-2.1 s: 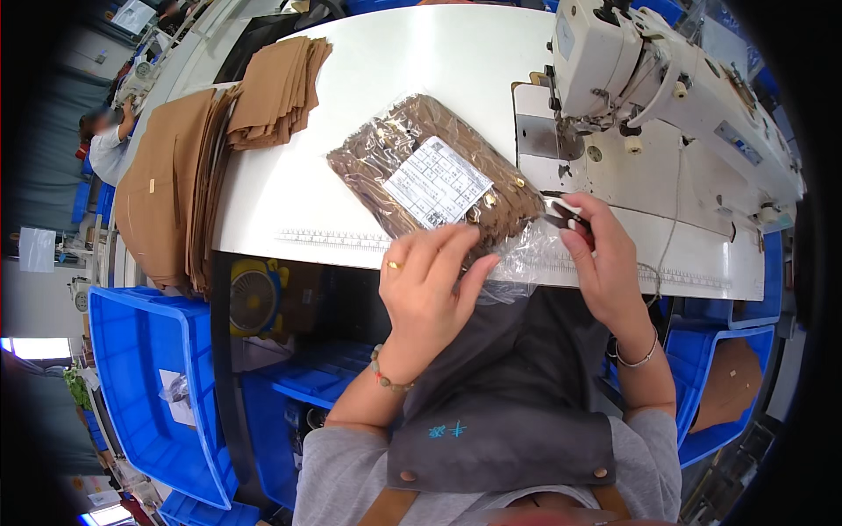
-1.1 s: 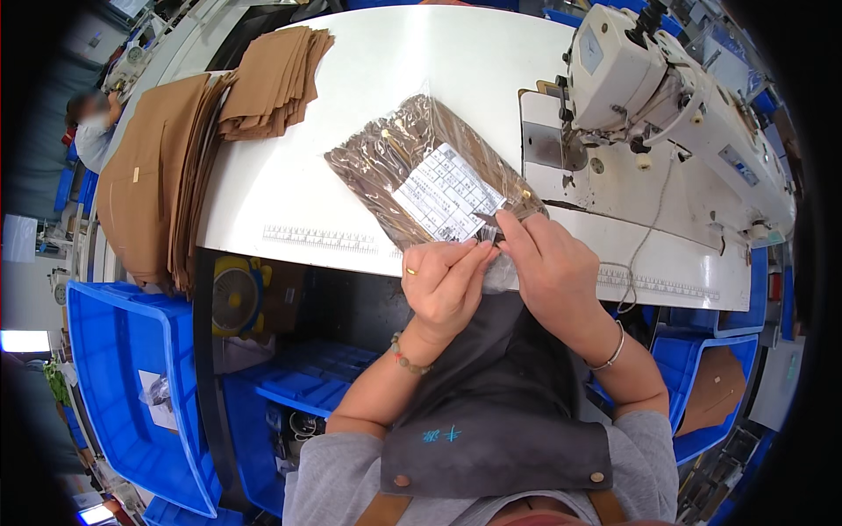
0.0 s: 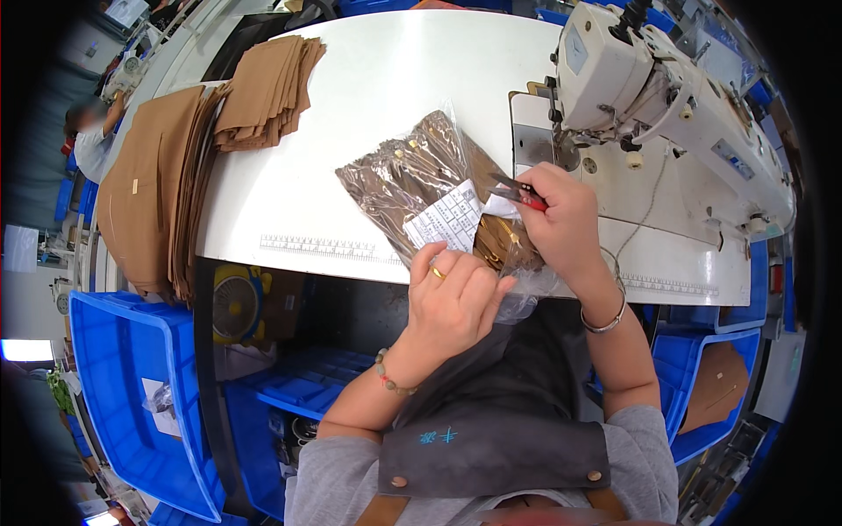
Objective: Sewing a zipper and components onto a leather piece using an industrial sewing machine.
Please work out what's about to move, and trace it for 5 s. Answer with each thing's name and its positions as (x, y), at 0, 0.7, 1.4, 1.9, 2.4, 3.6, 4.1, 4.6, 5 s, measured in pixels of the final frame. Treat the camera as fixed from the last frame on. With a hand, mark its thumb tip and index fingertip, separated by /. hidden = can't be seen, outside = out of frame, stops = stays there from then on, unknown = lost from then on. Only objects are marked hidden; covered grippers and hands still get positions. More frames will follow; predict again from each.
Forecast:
clear plastic bag of zippers: (441, 204) (442, 221) (441, 223) (456, 219) (457, 221) (462, 218) (464, 197) (458, 191) (462, 198)
red-handled thread snips: (521, 192) (514, 212) (507, 212) (516, 136) (505, 150) (682, 257) (708, 224) (692, 252) (686, 253)
bundle of brown zippers: hidden hidden hidden (473, 225) (470, 226) (448, 225) (451, 200) (452, 204) (456, 215)
left hand: (508, 279)/(490, 283) (464, 238)/(450, 246) (471, 234)/(461, 239) (455, 264)/(449, 271) (440, 251)/(389, 258) (472, 304)/(449, 264) (489, 263)/(465, 244) (491, 263)/(486, 253) (495, 280)/(504, 259)
right hand: (520, 195)/(523, 185) (519, 236)/(523, 203) (499, 240)/(519, 204) (510, 156)/(505, 141) (506, 159)/(502, 147) (673, 264)/(683, 248) (702, 231)/(713, 223) (689, 255)/(696, 249) (631, 230)/(626, 214)

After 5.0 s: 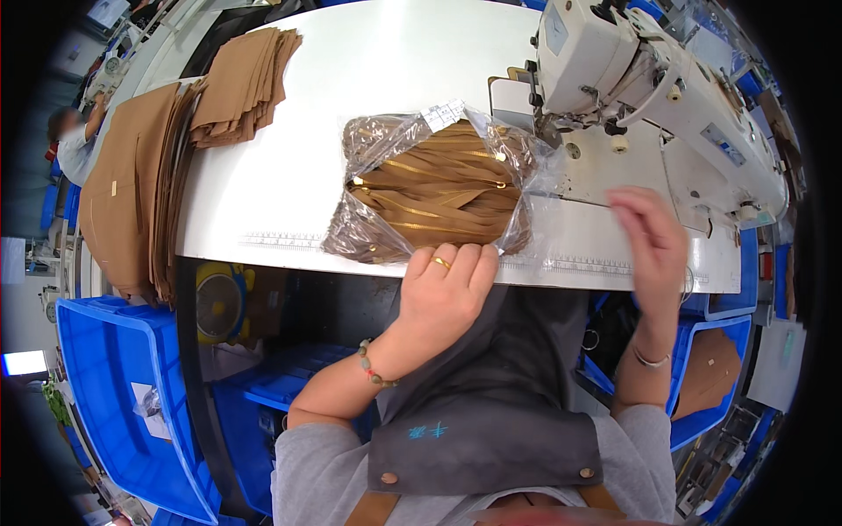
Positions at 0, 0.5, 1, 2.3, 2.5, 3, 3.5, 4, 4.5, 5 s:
clear plastic bag of zippers: (441, 187) (437, 183) (443, 192) (439, 205) (438, 205) (439, 202) (439, 200) (437, 203) (437, 194) (440, 192)
bundle of brown zippers: (434, 204) (411, 210) (407, 222) (397, 245) (392, 246) (390, 245) (389, 247) (400, 247) (403, 252) (405, 253)
left hand: (476, 270)/(485, 248) (405, 274)/(393, 261) (405, 277)/(384, 270) (347, 196)/(349, 210) (351, 201)/(352, 200) (348, 191)/(353, 198) (347, 187)/(356, 192) (342, 187)/(350, 182) stops
right hand: (617, 217)/(612, 201) (415, 234)/(409, 191) (420, 242)/(401, 208) (416, 275)/(407, 256) (417, 272)/(403, 241) (418, 270)/(389, 217) (419, 279)/(396, 236) (414, 278)/(399, 219) (429, 275)/(413, 231) (440, 276)/(439, 253)

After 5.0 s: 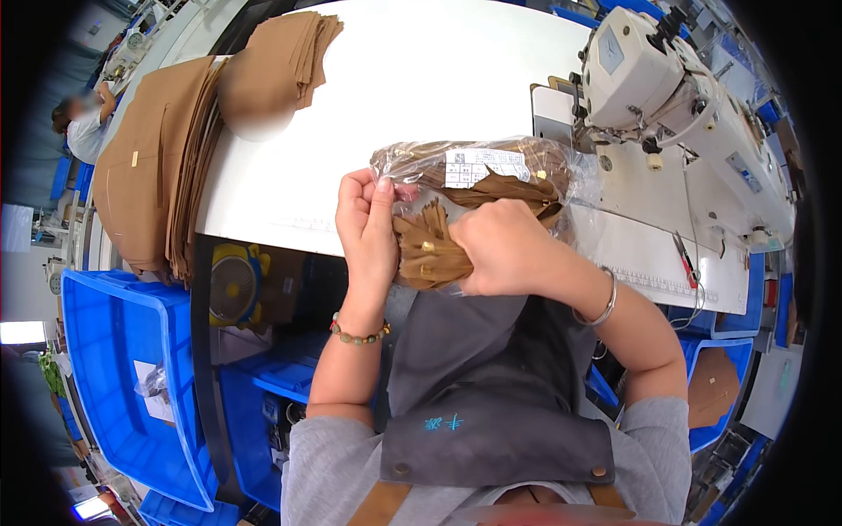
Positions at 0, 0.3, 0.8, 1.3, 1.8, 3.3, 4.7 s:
clear plastic bag of zippers: (480, 191) (495, 173) (459, 209) (496, 200) (515, 195) (166, 418) hidden
bundle of brown zippers: (441, 247) (451, 211) (534, 145) (704, 230) (712, 283) (698, 256) (739, 272)
left hand: (385, 178)/(389, 172) (387, 174)/(389, 167) (403, 189)/(394, 179) (411, 206)/(373, 162) (478, 195)/(471, 152) (343, 284)/(286, 176) (699, 257)/(709, 244)
right hand: (473, 273)/(474, 250) (481, 249)/(491, 220) (517, 205)/(524, 158) (765, 280)/(772, 222) (726, 307)/(731, 259) (659, 253)/(662, 207) (721, 292)/(743, 273)

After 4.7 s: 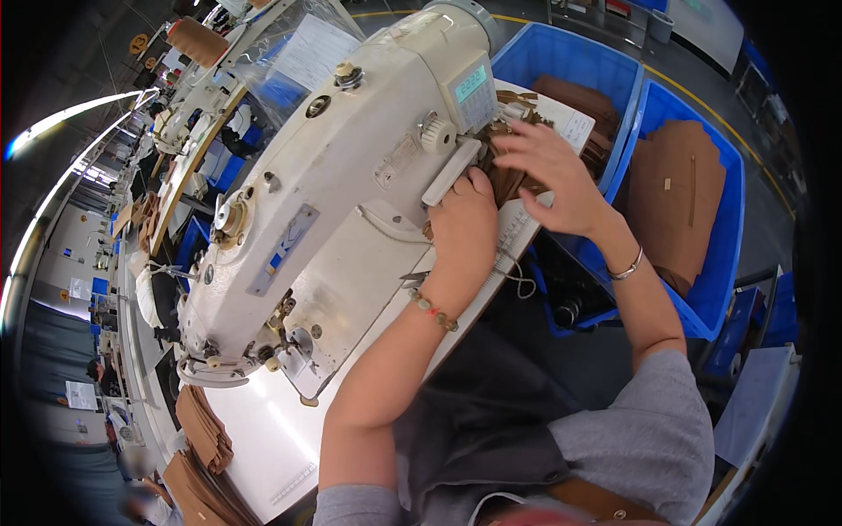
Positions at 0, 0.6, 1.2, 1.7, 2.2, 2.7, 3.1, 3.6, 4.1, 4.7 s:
bundle of brown zippers: (500, 164) (511, 161) (496, 153) (484, 174) (480, 182) stops
single brown zipper: hidden hidden hidden hidden hidden hidden (507, 173) (390, 438) (349, 451) (351, 434)
left hand: (480, 204)/(470, 183) (475, 196)/(468, 161) (468, 224)/(470, 186) (403, 460)/(374, 458) outside outside outside (360, 427)/(384, 403) (330, 447)/(352, 427) (500, 408)/(482, 355)
right hand: (530, 188)/(510, 148) (527, 197)/(507, 172) (515, 178)/(494, 164) (528, 149)/(525, 139) (485, 188)/(471, 182) (489, 187)/(469, 178) (507, 164)/(495, 154) (416, 450)/(410, 444) (391, 473)/(393, 465) (403, 465)/(396, 461)

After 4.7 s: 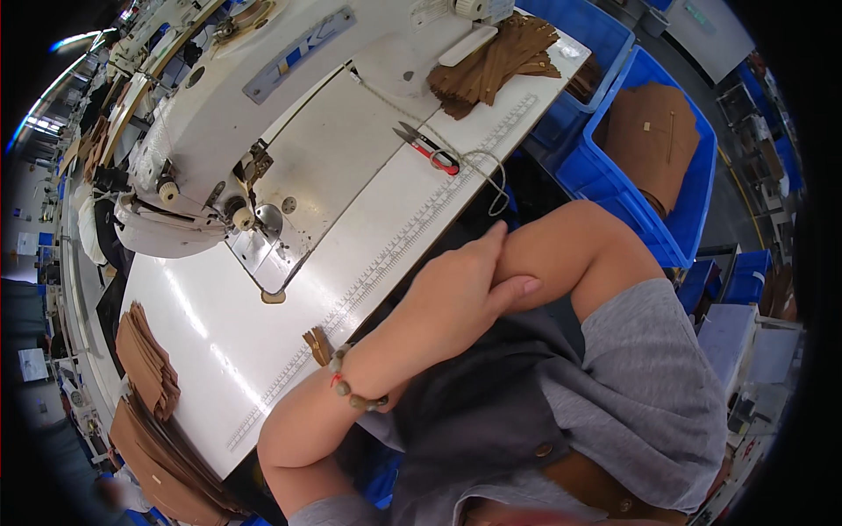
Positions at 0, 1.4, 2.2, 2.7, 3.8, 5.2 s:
single brown zipper: (320, 347) hidden (454, 225) (428, 283) (399, 302) (349, 280)
left hand: (522, 280)/(492, 225) (507, 258)/(505, 242) (297, 342)/(271, 317) (271, 287)/(248, 264) (264, 251)/(261, 228) (137, 360)/(136, 356)
right hand: (382, 384)/(373, 379) (405, 413)/(404, 405) (468, 194)/(435, 179) (403, 239)/(390, 244) (383, 266)/(362, 279) (355, 258)/(334, 255)

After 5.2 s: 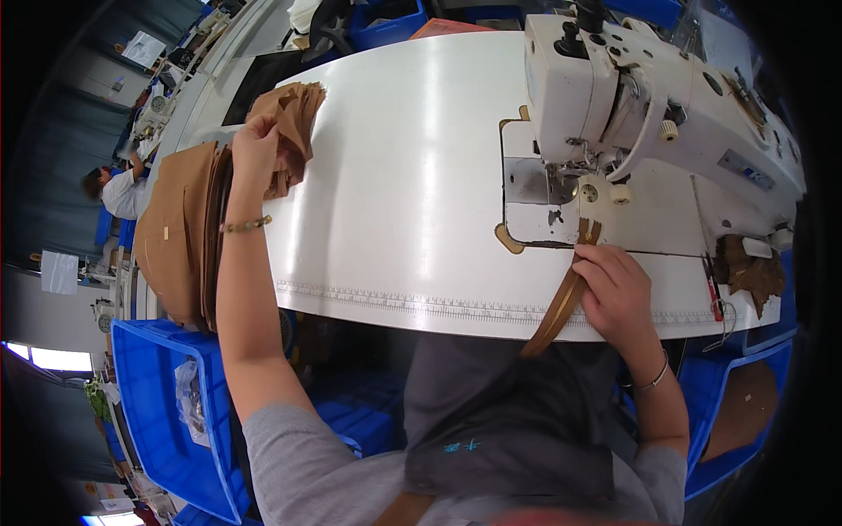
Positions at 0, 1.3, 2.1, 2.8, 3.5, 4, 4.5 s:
single brown zipper: (566, 292) (583, 309) (607, 303) (599, 296) (598, 273) hidden hidden
brown rectangular fabric piece: (279, 131) (525, 285) (567, 286) (568, 286) (572, 273) (567, 260) (574, 263)
left hand: (273, 129)/(274, 125) (479, 295)/(491, 267) (523, 250)/(525, 226) (533, 256)/(548, 210) (535, 233)/(550, 193) (511, 354)/(530, 337) (544, 257)/(550, 210)
right hand: (584, 282)/(582, 267) (584, 281)/(580, 263) (559, 243)/(558, 217) (575, 238)/(565, 219) (578, 218)/(570, 205) (568, 329)/(552, 303) (560, 372)/(548, 342)

